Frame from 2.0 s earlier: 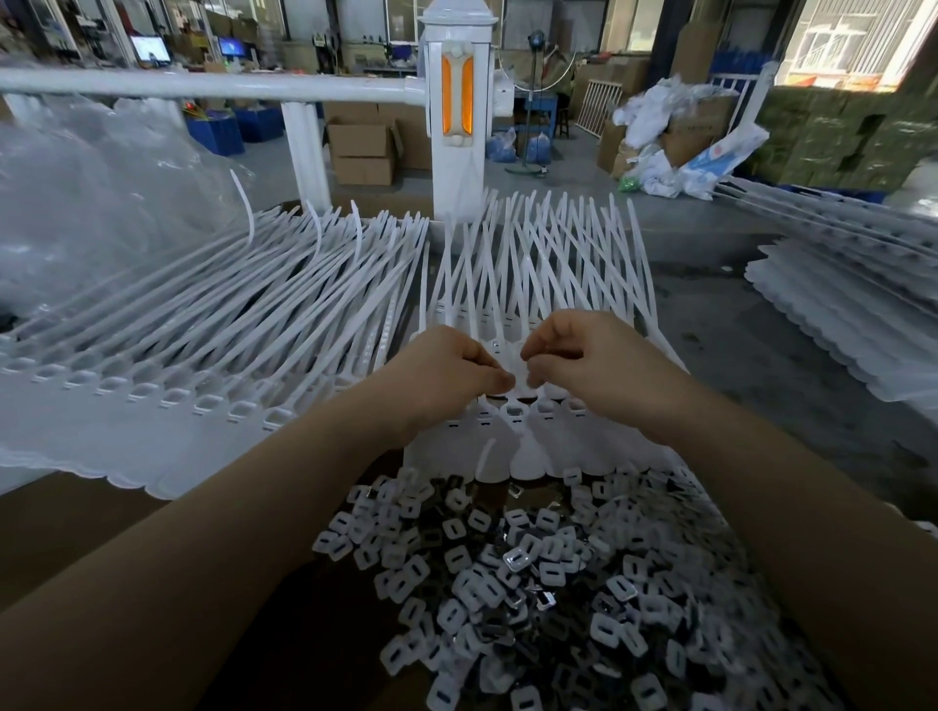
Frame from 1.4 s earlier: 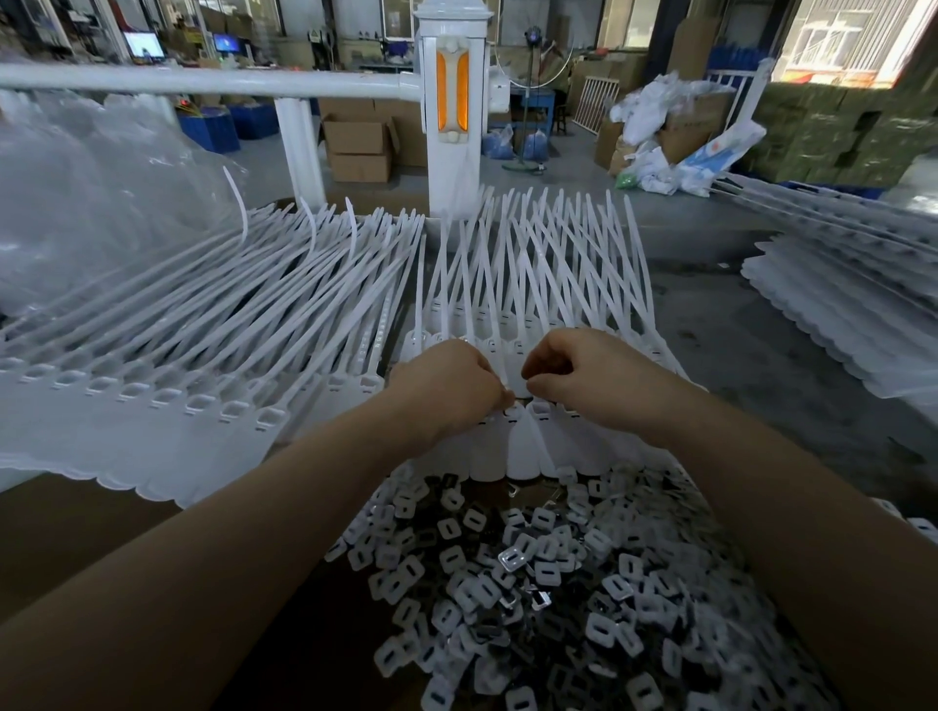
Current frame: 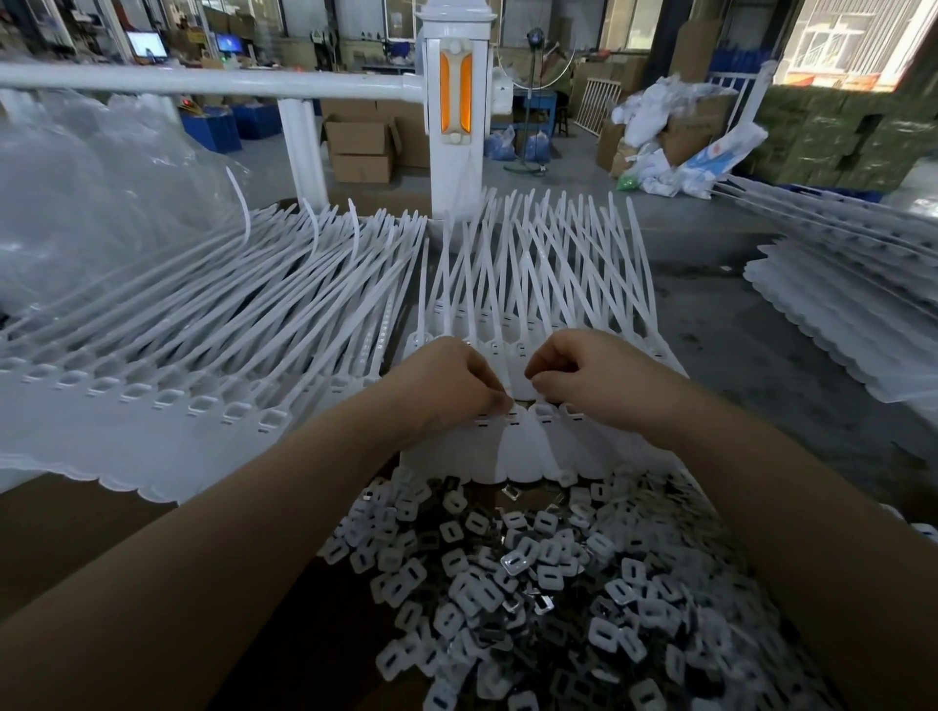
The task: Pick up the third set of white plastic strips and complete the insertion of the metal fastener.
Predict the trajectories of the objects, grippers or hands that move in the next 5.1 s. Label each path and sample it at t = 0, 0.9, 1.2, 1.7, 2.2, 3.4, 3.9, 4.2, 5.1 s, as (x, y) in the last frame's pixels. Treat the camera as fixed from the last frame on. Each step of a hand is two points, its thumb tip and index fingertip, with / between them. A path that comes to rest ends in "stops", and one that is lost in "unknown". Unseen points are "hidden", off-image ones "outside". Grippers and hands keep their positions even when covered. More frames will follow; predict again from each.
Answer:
set of white plastic strips: (531, 397) (510, 399) stops
small metal fastener: hidden hidden hidden hidden (507, 538) (498, 395) (512, 390) (506, 407) hidden
left hand: (514, 400)/(506, 404) (511, 463)/(522, 458) (517, 505)/(528, 497) (508, 552)/(522, 528) (507, 538)/(505, 520) (498, 401)/(497, 401) (480, 379)/(480, 377) (486, 416)/(489, 404) (509, 445)/(526, 437)
right hand: (530, 374)/(522, 373) (527, 379)/(507, 376) (528, 371)/(507, 374) (529, 373)/(510, 377) (528, 373)/(509, 375) (502, 386)/(501, 399) (508, 379)/(515, 386) (505, 396)/(512, 404) (511, 393)/(506, 391)

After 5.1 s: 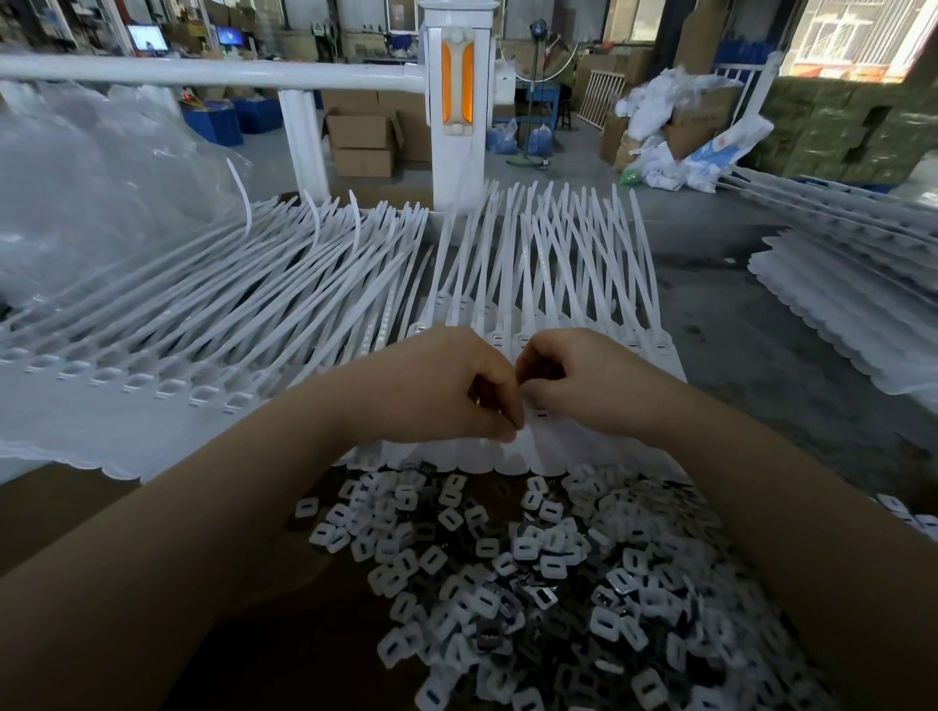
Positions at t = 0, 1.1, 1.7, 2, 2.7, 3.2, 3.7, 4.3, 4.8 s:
left hand: (513, 436)/(530, 428) (501, 376)/(503, 381) (506, 376)/(505, 380) (493, 390)/(496, 393) (492, 411)/(497, 402) (494, 414)/(524, 402) (484, 396)/(509, 393) stops
right hand: (515, 385)/(510, 383) (509, 353)/(510, 362) (505, 367)/(508, 377) (511, 380)/(518, 391) (506, 393)/(520, 396) (516, 374)/(515, 378) (498, 459)/(493, 454) (465, 526)/(442, 518) (461, 522)/(451, 518)

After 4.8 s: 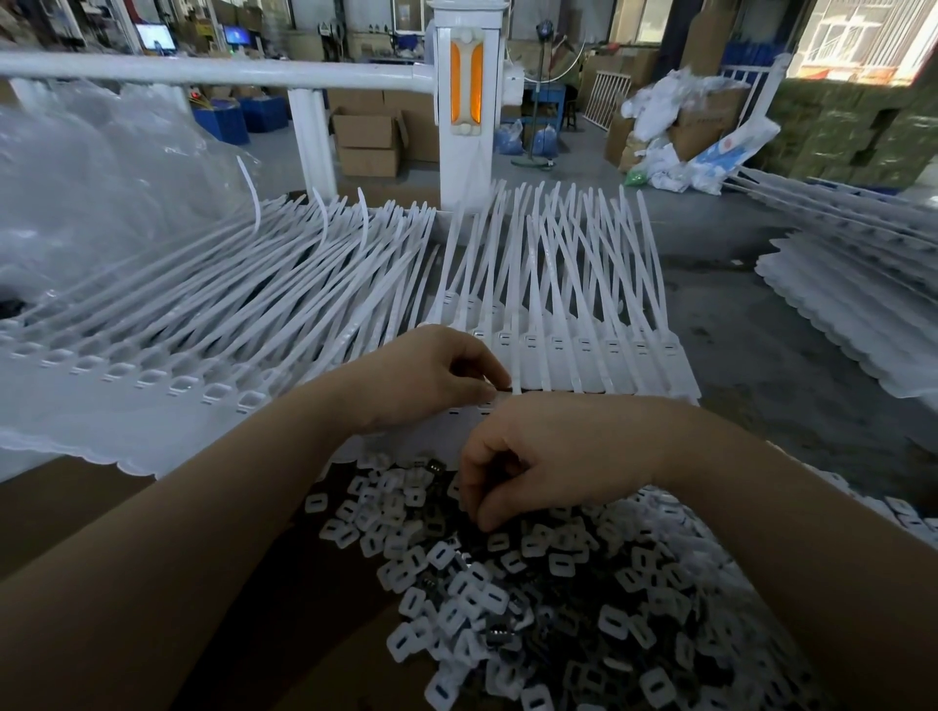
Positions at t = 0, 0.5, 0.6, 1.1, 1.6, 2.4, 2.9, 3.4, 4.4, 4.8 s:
small metal fastener: (476, 525) (487, 438) (500, 384) (531, 363) (528, 373) (521, 375) (524, 365) (549, 400) hidden hidden
left hand: (497, 391)/(510, 387) (498, 391)/(513, 386) (506, 393)/(515, 384) (529, 382)/(523, 364) (527, 380)/(527, 393) (520, 361)/(521, 385) (519, 373)/(519, 379) (525, 419)/(512, 392) (553, 483)/(574, 464) (563, 475)/(567, 476)
right hand: (467, 516)/(457, 512) (481, 435)/(474, 427) (506, 382)/(499, 372) (529, 369)/(523, 360) (528, 377)/(521, 379) (524, 376)/(527, 389) (522, 363)/(524, 372) (546, 393)/(554, 402) (551, 389)/(552, 395) (550, 385)/(553, 392)

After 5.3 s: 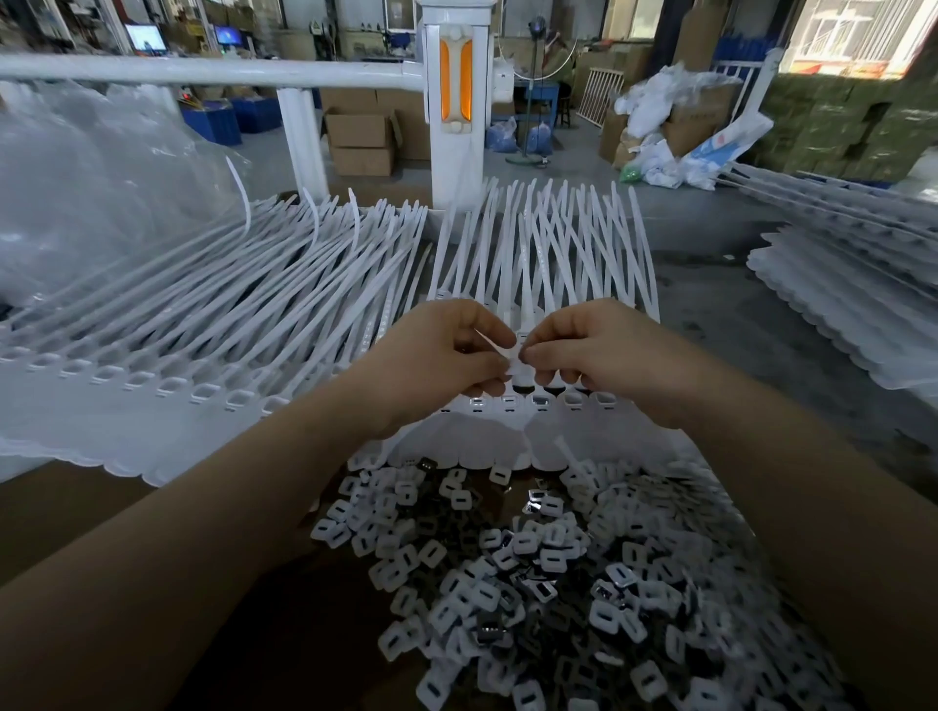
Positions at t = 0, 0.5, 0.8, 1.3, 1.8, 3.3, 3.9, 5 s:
left hand: (504, 363)/(512, 346) (525, 400)/(517, 380) (522, 414)/(517, 400) (521, 411)/(527, 386) (525, 407)/(561, 388) (512, 383)/(521, 379) (516, 357)/(514, 375) (570, 383)/(554, 398)
right hand: (519, 352)/(518, 359) (532, 377)/(541, 382) (536, 394)/(546, 396) (541, 386)/(545, 393) (543, 370)/(542, 378) (514, 373)/(520, 371) (517, 361)/(518, 372) (554, 353)/(538, 344)

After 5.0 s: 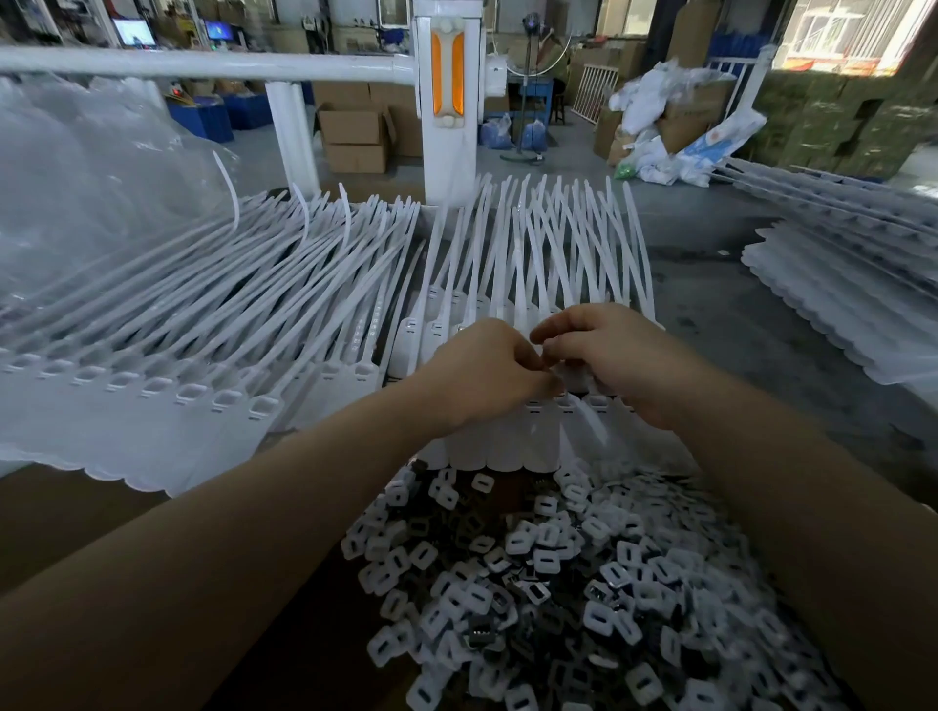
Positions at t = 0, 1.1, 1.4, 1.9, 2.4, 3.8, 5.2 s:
left hand: (566, 378)/(549, 393) (569, 372)/(573, 380) (567, 389)/(578, 399) (573, 464)/(594, 458) (585, 459)/(588, 461) (531, 351)/(521, 331) (568, 381)/(570, 390)
right hand: (550, 348)/(533, 339) (547, 343)/(529, 339) (551, 344)/(535, 339) (552, 341)/(535, 335) (557, 343)/(539, 338) (546, 342)/(536, 346) (542, 322)/(534, 334)

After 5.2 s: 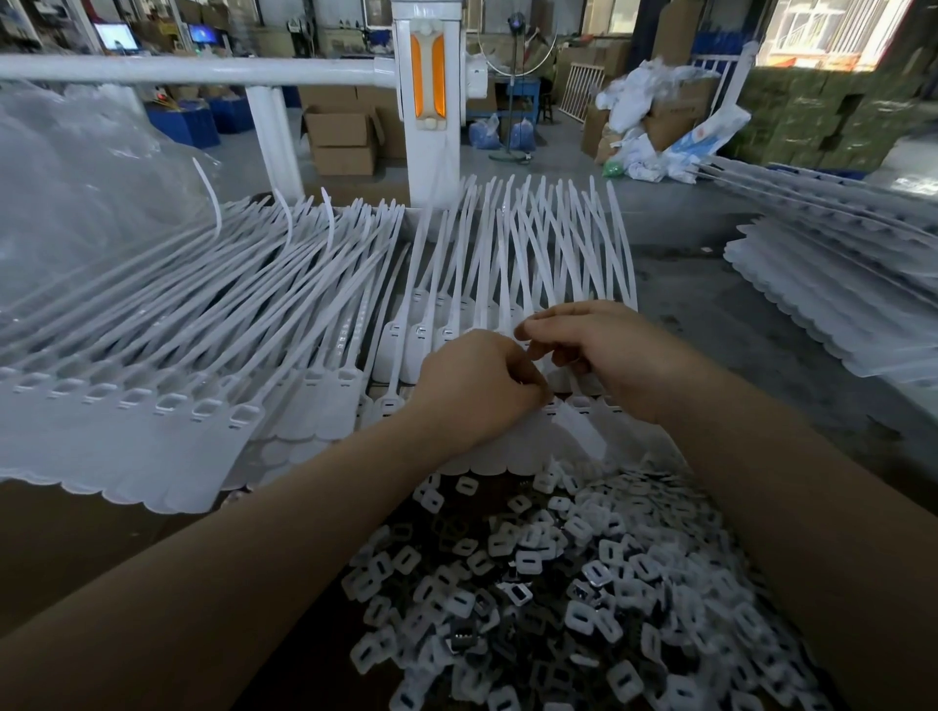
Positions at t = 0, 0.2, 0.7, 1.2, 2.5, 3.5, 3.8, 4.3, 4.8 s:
small metal fastener: hidden hidden hidden (466, 551) (497, 359) (518, 362) (559, 387) (576, 390) hidden
left hand: (547, 383)/(549, 392) (554, 380)/(561, 384) (538, 403)/(563, 404) (466, 557)/(482, 511) (498, 362)/(501, 365) (512, 357)/(518, 359) (559, 381)/(564, 384) (569, 380)/(578, 389) (577, 381)/(574, 401)
right hand: (520, 325)/(512, 337) (521, 326)/(514, 336) (523, 329)/(515, 340) (525, 334)/(515, 342) (494, 382)/(499, 361) (544, 317)/(527, 324) stops

